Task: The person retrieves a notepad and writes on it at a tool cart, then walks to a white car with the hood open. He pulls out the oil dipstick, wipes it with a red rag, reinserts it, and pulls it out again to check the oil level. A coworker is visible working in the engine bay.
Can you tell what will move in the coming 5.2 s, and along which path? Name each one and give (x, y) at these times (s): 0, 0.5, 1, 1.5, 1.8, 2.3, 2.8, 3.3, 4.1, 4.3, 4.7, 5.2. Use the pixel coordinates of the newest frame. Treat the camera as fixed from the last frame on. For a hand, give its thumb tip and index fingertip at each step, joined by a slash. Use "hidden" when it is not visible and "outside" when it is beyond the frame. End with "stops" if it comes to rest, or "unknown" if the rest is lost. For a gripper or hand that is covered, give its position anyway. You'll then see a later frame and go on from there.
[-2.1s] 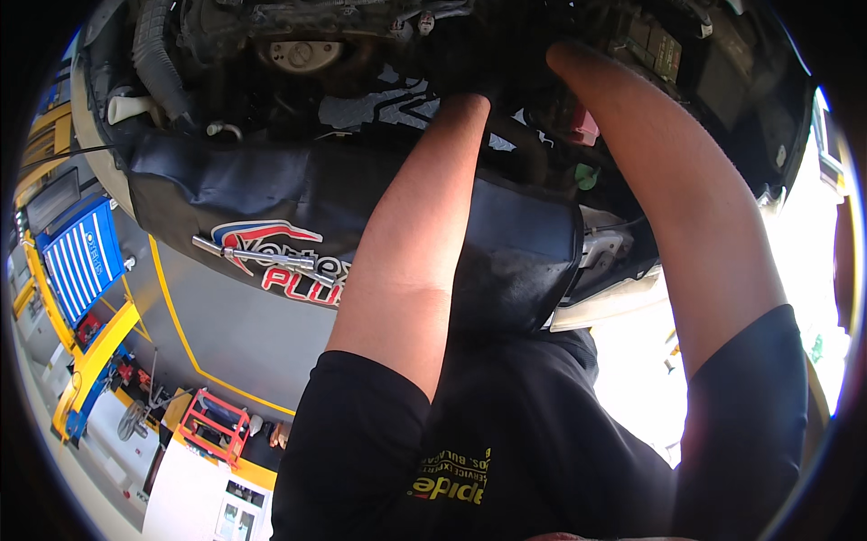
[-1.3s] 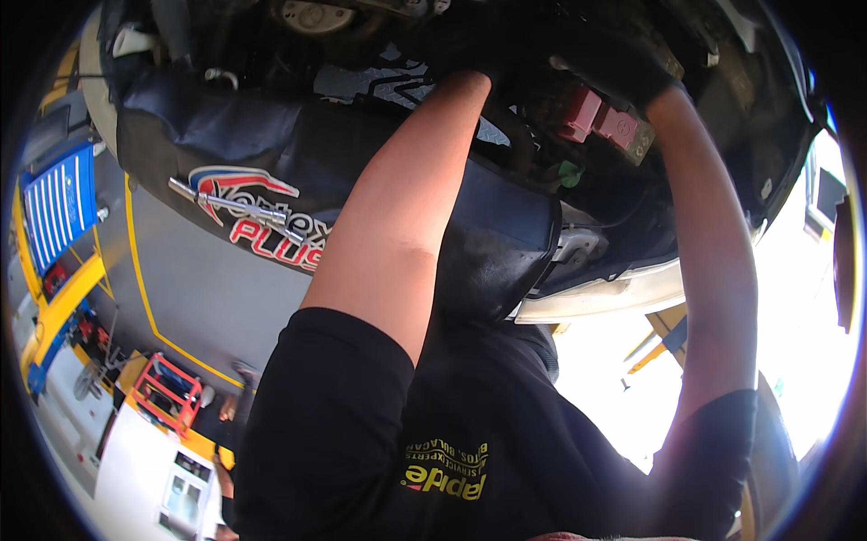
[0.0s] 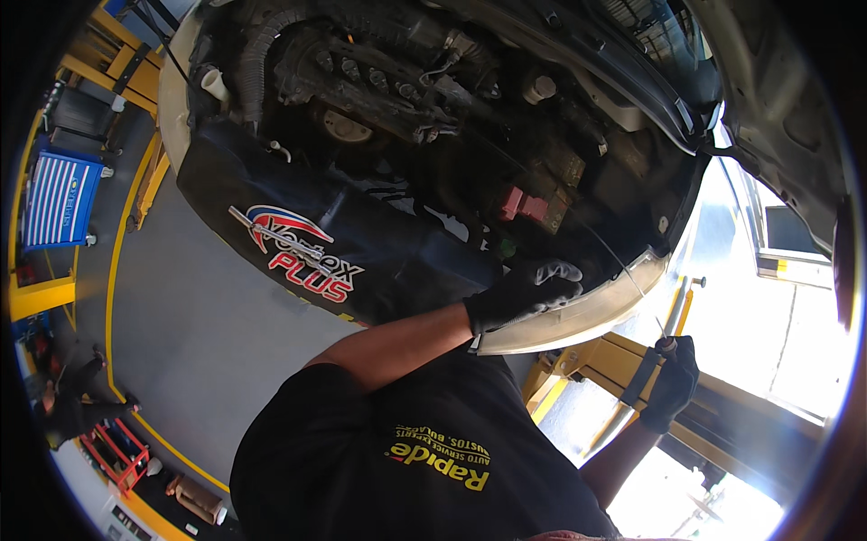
long thin metal dipstick: (623, 268) (587, 253) (170, 222) (77, 269) (66, 252) (48, 202) (50, 166) (49, 148) (48, 144) (46, 143) hidden hidden
left hand: (569, 291)/(575, 278) (348, 315)/(335, 300) (331, 451)/(340, 456) (189, 412)/(195, 413) (157, 390)/(161, 387) (113, 322)/(118, 332) (57, 234)/(60, 237) (54, 148)/(53, 146) unknown
right hand: (670, 344)/(666, 351) (597, 326)/(585, 328) (281, 295)/(291, 309) (97, 287)/(107, 294) (71, 255)/(75, 262) (48, 204)/(53, 209) (50, 170)/(51, 177) (47, 151)/(48, 158) stops

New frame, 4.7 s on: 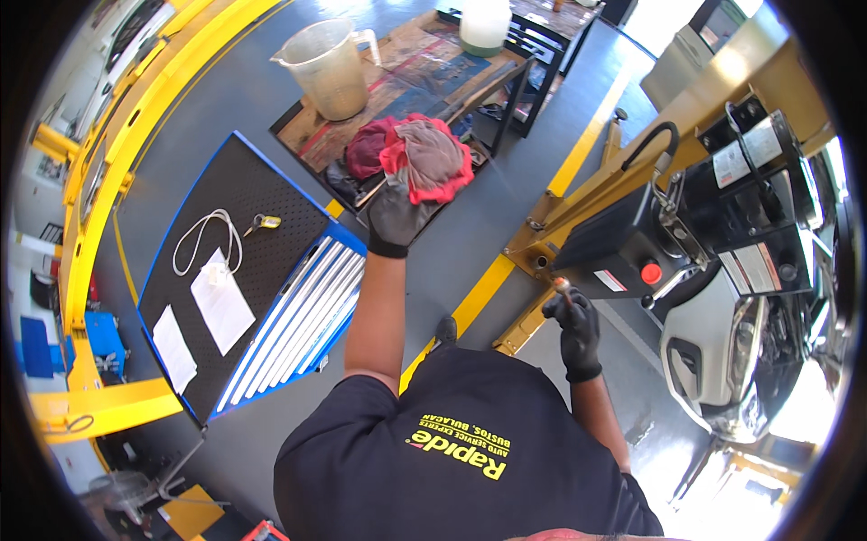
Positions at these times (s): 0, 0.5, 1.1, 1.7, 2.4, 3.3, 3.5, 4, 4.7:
long thin metal dipstick: (558, 281) (549, 294) (534, 226) (629, 473) outside outside outside (713, 518) (763, 458)
red and grey rag: (427, 158) (523, 261) (554, 285) (681, 304) outside outside outside (745, 490) (750, 480)
left hand: (418, 188)/(414, 163) (498, 265)/(516, 242) (551, 282)/(557, 274) (679, 331)/(694, 319) outside outside outside (746, 492)/(747, 491) (757, 474)/(754, 479)
right hand: (568, 302)/(554, 312) (553, 328)/(548, 330) (553, 373)/(555, 370) (578, 517)/(576, 514) outside outside outside outside (745, 493)/(742, 495)

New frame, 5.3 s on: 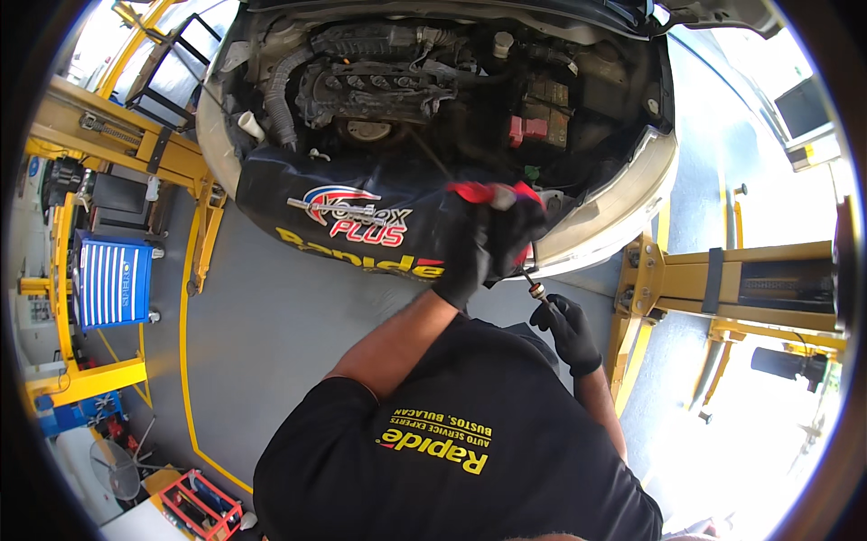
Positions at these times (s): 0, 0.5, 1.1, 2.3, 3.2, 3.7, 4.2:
long thin metal dipstick: (467, 200) (532, 180) (525, 132) (544, 126) (551, 136) (528, 134) (531, 138)
red and grey rag: (504, 210) (357, 102) (536, 124) (545, 115) (524, 128) (514, 124) (515, 130)
left hand: (473, 205)/(503, 198) (352, 108)/(366, 93) (535, 146)/(534, 137) (540, 142)/(537, 124) (519, 122)/(527, 117) (508, 109)/(514, 109) (509, 115)/(516, 106)
right hand: (548, 306)/(540, 321) (636, 268)/(623, 285) (635, 240)/(622, 260) (686, 232)/(689, 222) (608, 140)/(605, 129) (566, 147)/(564, 134) (567, 147)/(563, 135)

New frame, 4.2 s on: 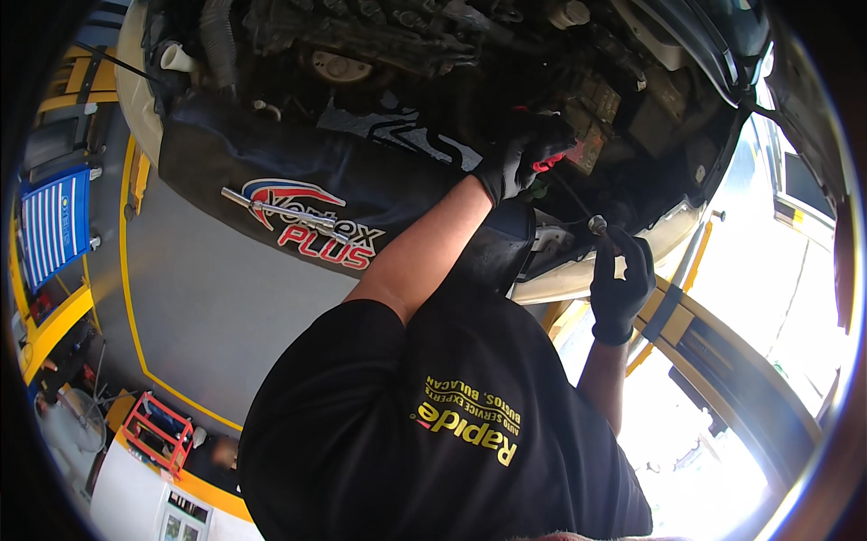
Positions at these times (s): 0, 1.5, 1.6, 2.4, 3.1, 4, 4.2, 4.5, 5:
long thin metal dipstick: (566, 187) (553, 134) (545, 127) hidden hidden hidden hidden hidden (571, 115)
red and grey rag: (545, 149) (364, 136) (353, 140) (350, 153) stops
left hand: (546, 129)/(558, 115) (382, 156)/(365, 142) (363, 158)/(343, 147) (355, 169)/(337, 168) stops
right hand: (606, 239)/(611, 228) (549, 132)/(555, 122) (544, 130)/(550, 119) (487, 94)/(493, 67) (490, 102)/(494, 70) (499, 106)/(497, 76) (503, 106)/(499, 79) (506, 102)/(502, 78) (598, 122)/(595, 108)

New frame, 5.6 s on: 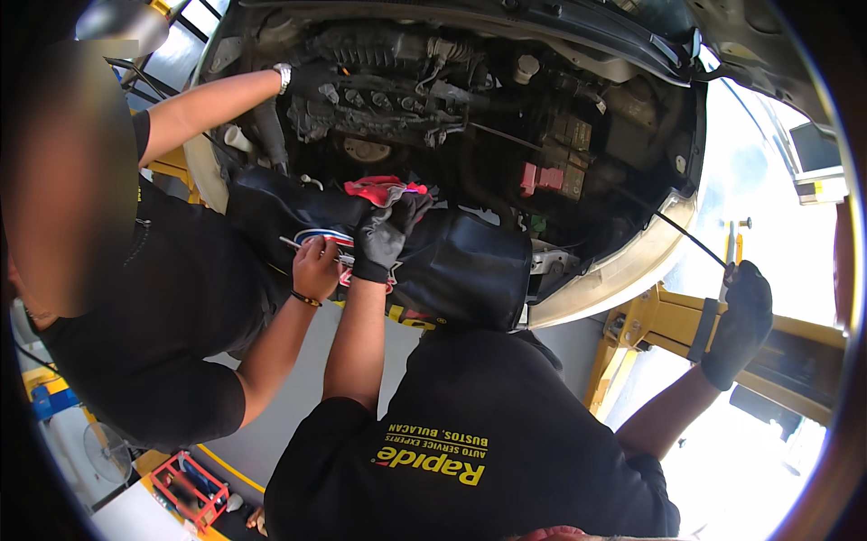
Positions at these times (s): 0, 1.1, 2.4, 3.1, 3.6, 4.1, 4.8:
long thin metal dipstick: (616, 187) (678, 247) (646, 232) (656, 266) (658, 255) (606, 238) (506, 239)
red and grey rag: (385, 191) (460, 152) (481, 212) (511, 217) (531, 227) (483, 182) (401, 155)
left hand: (380, 212)/(392, 190) (480, 155)/(462, 122) (393, 234)/(440, 191) (428, 237)/(474, 207) (456, 262)/(497, 207) (416, 212)/(447, 165) (426, 165)/(388, 122)
right hand: (735, 282)/(739, 263) (748, 375)/(752, 363) (778, 346)/(777, 334) (776, 382)/(778, 379) (763, 352)/(771, 350) (707, 332)/(712, 323) (615, 328)/(613, 317)

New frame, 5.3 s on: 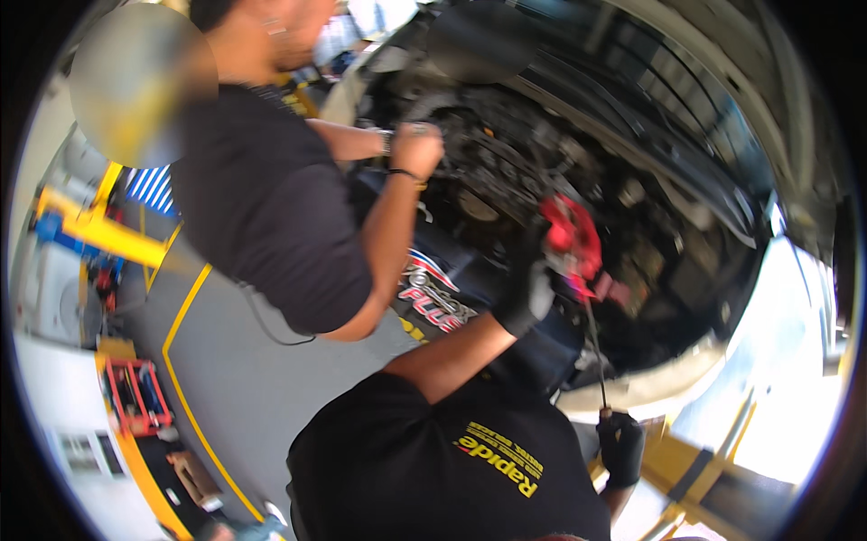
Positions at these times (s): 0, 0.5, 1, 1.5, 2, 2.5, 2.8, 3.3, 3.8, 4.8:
long thin metal dipstick: (592, 325) (600, 309) (589, 328) (583, 312) (571, 315) (671, 349) (647, 311) (641, 313) (619, 328) (616, 332)
red and grey rag: (572, 241) (581, 229) (579, 235) (538, 199) (535, 211) (516, 250) (487, 307) (471, 302) stops
left hand: (556, 244)/(562, 223) (569, 213)/(573, 213) (559, 216)/(564, 200) (517, 169)/(536, 180) (509, 181)/(533, 187) (504, 229)/(511, 231) (490, 293)/(496, 279) (470, 283)/(469, 270) (594, 288)/(591, 296) (577, 274)/(579, 278)
right hand: (604, 414)/(603, 425) (604, 415)/(608, 421) (596, 426)/(599, 427) (623, 443)/(624, 431) (609, 433)/(610, 423) (673, 449)/(670, 455) (666, 438)/(666, 435) (667, 436)/(668, 431) (668, 428)/(666, 422) (647, 357)/(651, 355)

